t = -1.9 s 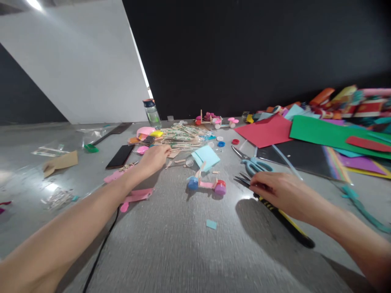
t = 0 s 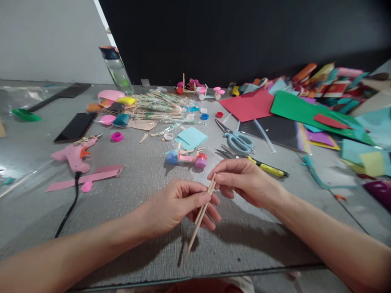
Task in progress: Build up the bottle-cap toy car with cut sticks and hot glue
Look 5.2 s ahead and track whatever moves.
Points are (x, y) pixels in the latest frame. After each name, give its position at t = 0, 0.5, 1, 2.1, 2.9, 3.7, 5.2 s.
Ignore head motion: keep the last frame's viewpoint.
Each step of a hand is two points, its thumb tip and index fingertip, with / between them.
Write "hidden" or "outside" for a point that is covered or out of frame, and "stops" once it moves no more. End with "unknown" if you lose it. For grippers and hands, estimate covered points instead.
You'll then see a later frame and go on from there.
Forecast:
yellow and black pliers: (254, 164) (254, 164) (254, 164) (254, 177) (237, 196) (233, 197) (232, 203)
wooden chopstick: (200, 213) (202, 211) (194, 188) (194, 178) (198, 173) (200, 178) (202, 184)
wooden chopstick: (200, 220) (202, 221) (204, 198) (205, 202) stops
left hand: (219, 194)/(220, 208) (219, 195)/(220, 205) (203, 183)/(200, 194) (198, 177)/(200, 179) (201, 177)/(202, 186) (201, 184)/(200, 197) (204, 187)/(199, 202)
right hand: (214, 175)/(212, 177) (211, 176)/(216, 183) (211, 164)/(214, 172) (261, 191)/(256, 168) (247, 211)/(233, 184) (246, 215)/(231, 193) (240, 218)/(235, 205)

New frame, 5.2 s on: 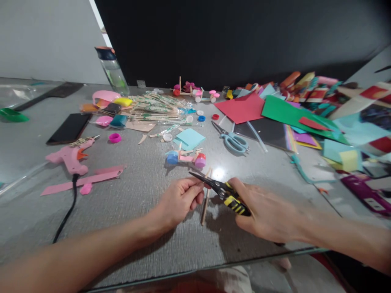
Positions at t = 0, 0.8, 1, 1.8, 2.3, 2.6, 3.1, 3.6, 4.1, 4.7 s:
yellow and black pliers: (232, 199) (231, 198) (232, 198) (232, 197) (240, 194) (237, 194) (242, 194) (241, 197) (235, 196) (233, 195)
left hand: (206, 185)/(202, 200) (206, 183)/(202, 196) (206, 185)/(204, 197) (208, 186)/(201, 201) (208, 181)/(212, 187) (208, 183)/(209, 187) (209, 184)/(213, 185) (210, 185)/(215, 189) (206, 184)/(208, 194) (207, 184)/(209, 192)
right hand: (240, 213)/(234, 201) (236, 211)/(231, 196) (238, 212)/(232, 196) (238, 211)/(231, 195) (244, 209)/(237, 195) (237, 209)/(228, 192) (236, 211)/(227, 201) (241, 212)/(229, 199) (237, 211)/(229, 196) (236, 210)/(231, 196)

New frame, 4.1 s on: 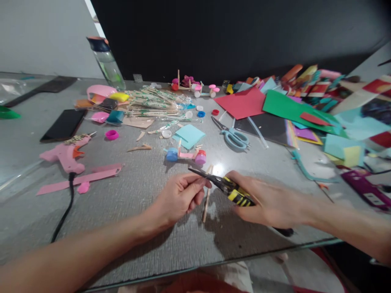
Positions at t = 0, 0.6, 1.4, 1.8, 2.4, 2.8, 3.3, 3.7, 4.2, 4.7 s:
yellow and black pliers: (237, 194) (236, 193) (233, 191) (234, 191) (244, 180) (243, 167) (245, 163) stops
wooden chopstick: (203, 180) (204, 180) (203, 180) (204, 178) (191, 166) (193, 176) (194, 181) (199, 181) (203, 188) (207, 185)
short wooden stick piece: (200, 146) (200, 146) (200, 146) (200, 146) (200, 146) (200, 146) (200, 156) (201, 169) (193, 169) (191, 168)
left hand: (207, 182)/(209, 191) (207, 181)/(210, 189) (207, 180)/(206, 192) (207, 181)/(205, 195) (197, 170)/(199, 174) (198, 171)/(201, 178) (198, 173)/(199, 183) (199, 173)/(202, 187) (200, 175)/(205, 193) (202, 170)/(206, 186)
right hand: (238, 208)/(230, 192) (237, 206)/(232, 192) (237, 205)/(231, 188) (236, 204)/(230, 190) (238, 191)/(237, 175) (234, 171)/(247, 166) (202, 144)/(200, 147) (202, 164)/(205, 168) (197, 172)/(203, 176) (198, 175)/(197, 176)

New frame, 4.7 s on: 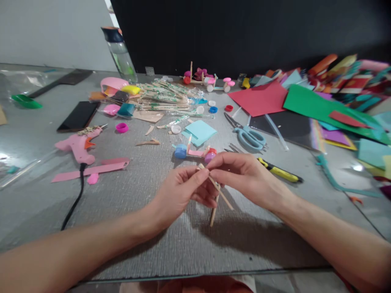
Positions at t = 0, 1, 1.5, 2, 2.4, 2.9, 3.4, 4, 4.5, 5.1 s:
yellow and black pliers: (265, 167) (265, 167) (265, 167) (265, 167) (265, 167) (261, 172) (266, 181) (262, 208) (257, 206) (253, 208)
wooden chopstick: (218, 188) (221, 177) (221, 177) (222, 179) (232, 170) (230, 161) (224, 157) (228, 159) (227, 157) (225, 160)
short wooden stick piece: (201, 168) (216, 177) (216, 177) (218, 180) (211, 174) (210, 169) (206, 166) (208, 170) stops
left hand: (214, 170)/(216, 189) (212, 175)/(206, 189) (211, 176)/(205, 189) (216, 179)/(213, 188) (209, 174)/(205, 188) (207, 171)/(205, 184) (204, 169)/(204, 181) (206, 173)/(204, 186) (205, 174)/(204, 187) (207, 175)/(204, 189)
right hand: (209, 175)/(207, 176) (223, 176)/(219, 182) (220, 179)/(223, 187) (223, 179)/(224, 190) (244, 149)/(239, 155) (261, 189)/(267, 178) (270, 196)/(268, 174) (263, 225)/(247, 189) (254, 222)/(236, 195) (253, 222)/(235, 201)

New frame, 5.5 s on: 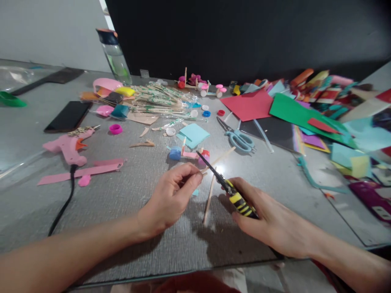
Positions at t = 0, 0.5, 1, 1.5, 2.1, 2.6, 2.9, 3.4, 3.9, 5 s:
yellow and black pliers: (238, 200) (238, 202) (238, 198) (236, 200) (250, 200) (257, 187) (262, 179) stops
wooden chopstick: (218, 161) (216, 168) (216, 167) (213, 169) (210, 160) (227, 172) (217, 190) (221, 199) stops
left hand: (200, 175)/(201, 187) (204, 180)/(204, 191) (207, 179)/(211, 183) (207, 180)/(201, 195) (204, 177)/(205, 191) (210, 185)/(217, 195) (212, 193)/(212, 201) (219, 199)/(219, 212) (220, 202)/(217, 214) (218, 201)/(215, 215)
right hand: (238, 214)/(228, 199) (243, 217)/(235, 204) (244, 213)/(237, 198) (242, 216)/(236, 203) (249, 215)/(241, 193) (258, 187)/(259, 188) (222, 190)/(221, 196) (225, 200)/(227, 207) (224, 202)/(229, 209) (223, 203)/(224, 210)

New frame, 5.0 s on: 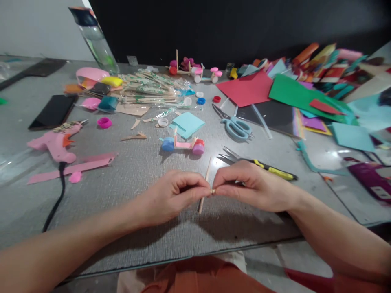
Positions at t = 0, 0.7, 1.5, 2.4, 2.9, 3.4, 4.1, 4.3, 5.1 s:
yellow and black pliers: (258, 167) (258, 167) (258, 167) (258, 167) (258, 167) (258, 167) (258, 167) (258, 167) (250, 172)
wooden chopstick: (214, 191) (210, 180) (209, 176) (211, 174) (211, 176) (210, 175) (208, 179) (206, 178) (196, 159)
left hand: (210, 191)/(207, 204) (210, 186)/(204, 184) (206, 179)/(203, 182) (205, 175)/(203, 190) (204, 173)/(198, 193) (202, 177)/(193, 196) (207, 180)/(201, 203) (208, 179)/(201, 202) (196, 164)/(199, 172)
right hand: (214, 192)/(217, 199) (214, 173)/(210, 176) (210, 178)/(207, 181) (216, 173)/(219, 182) (213, 177)/(221, 188) (213, 177)/(216, 187) (211, 177)/(212, 186) (210, 176)/(212, 186) (255, 189)/(259, 167)

